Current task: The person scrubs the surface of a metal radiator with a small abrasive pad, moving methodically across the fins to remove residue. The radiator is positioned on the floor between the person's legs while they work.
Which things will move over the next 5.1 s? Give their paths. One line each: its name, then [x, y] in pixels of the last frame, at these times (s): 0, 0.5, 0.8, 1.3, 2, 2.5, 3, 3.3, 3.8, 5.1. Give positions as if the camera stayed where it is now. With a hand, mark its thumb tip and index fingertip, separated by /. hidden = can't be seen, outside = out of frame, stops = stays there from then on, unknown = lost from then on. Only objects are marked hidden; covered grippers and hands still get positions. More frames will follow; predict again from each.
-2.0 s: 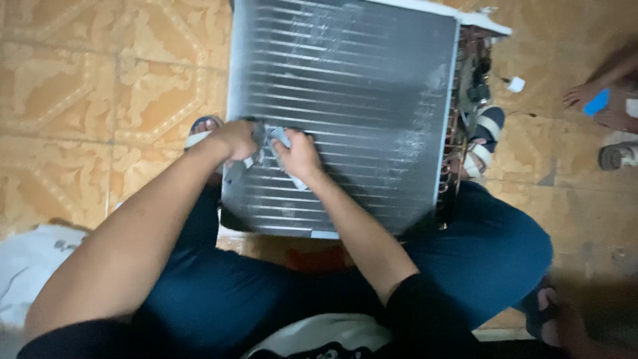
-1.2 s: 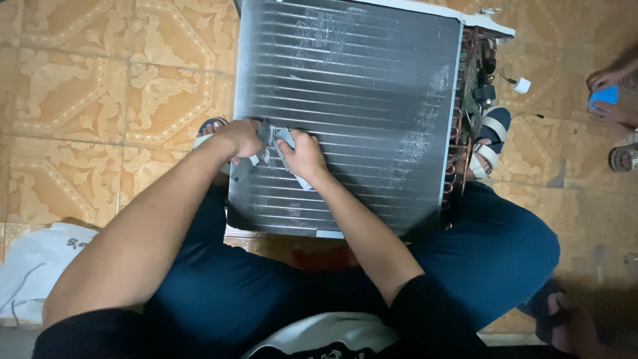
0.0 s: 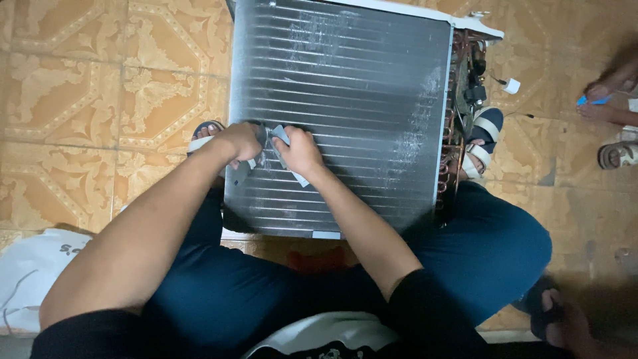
left hand: [254, 149]/[254, 144] [251, 147]/[251, 146] [251, 147]/[252, 140] [247, 146]/[251, 138] [254, 154]/[254, 143] [254, 149]/[255, 141] [256, 154]/[257, 135] [254, 150]/[257, 136] [257, 148]/[256, 128] [257, 145]/[256, 143]

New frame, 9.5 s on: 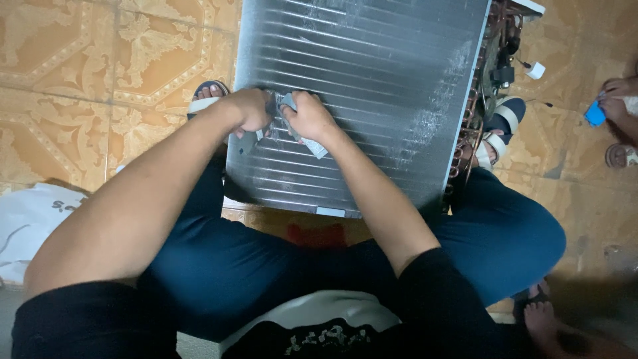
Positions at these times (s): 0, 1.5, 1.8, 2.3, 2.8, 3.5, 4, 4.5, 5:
left hand: [263, 119]/[262, 108] [268, 116]/[261, 113] [267, 115]/[266, 102] [268, 119]/[264, 108] [267, 124]/[264, 115] [265, 131]/[263, 128] [267, 129]/[260, 104] [263, 110]/[260, 105] [266, 111]/[265, 93]
right hand: [284, 110]/[288, 116] [285, 107]/[289, 115] [285, 108]/[289, 114] [286, 107]/[294, 115] [285, 111]/[290, 118] [284, 112]/[288, 121] [279, 114]/[286, 120] [289, 94]/[295, 102] [288, 103]/[296, 109]

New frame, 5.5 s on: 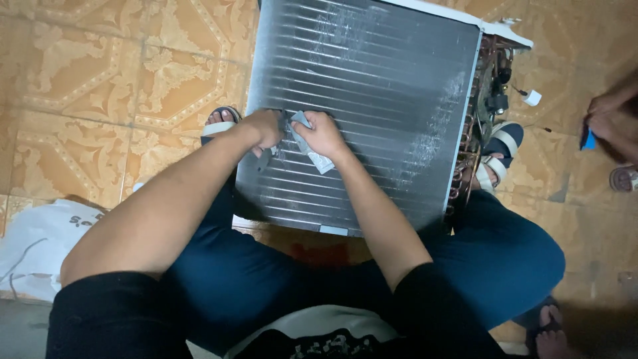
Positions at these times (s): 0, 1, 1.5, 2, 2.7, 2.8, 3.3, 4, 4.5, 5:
left hand: [277, 135]/[275, 121] [276, 138]/[271, 125] [278, 139]/[273, 130] [274, 146]/[270, 143] [270, 142]/[260, 130] [277, 138]/[273, 129] [275, 140]/[272, 132] [278, 138]/[272, 142] [278, 137]/[272, 141] [277, 137]/[274, 131]

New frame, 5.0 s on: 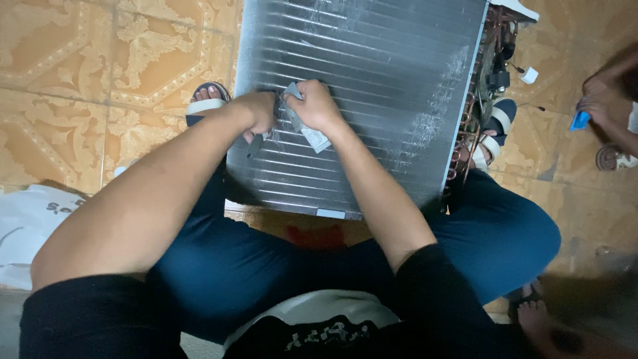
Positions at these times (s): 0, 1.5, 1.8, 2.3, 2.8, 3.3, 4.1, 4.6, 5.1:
dark grey metal scraper with hole: [261, 128] [246, 111] [244, 137] [251, 128] [252, 125] [253, 126] [256, 127] [259, 128] [263, 127]
light grey scraper with white label: [307, 119] [402, 146] [331, 142] [305, 134] [305, 126] [305, 124] stops
left hand: [265, 119]/[262, 112] [256, 112]/[264, 100] [255, 137]/[255, 130] [265, 125]/[256, 118] [266, 116]/[261, 105] [268, 116]/[262, 106] [270, 117]/[265, 98] [273, 117]/[267, 103] [270, 116]/[266, 108]
right hand: [287, 99]/[299, 109] [385, 155]/[387, 128] [310, 136]/[314, 133] [292, 111]/[296, 118] [289, 104]/[299, 116] [289, 102]/[298, 111] [291, 105]/[300, 115] [290, 102]/[299, 113] [289, 101]/[300, 108]

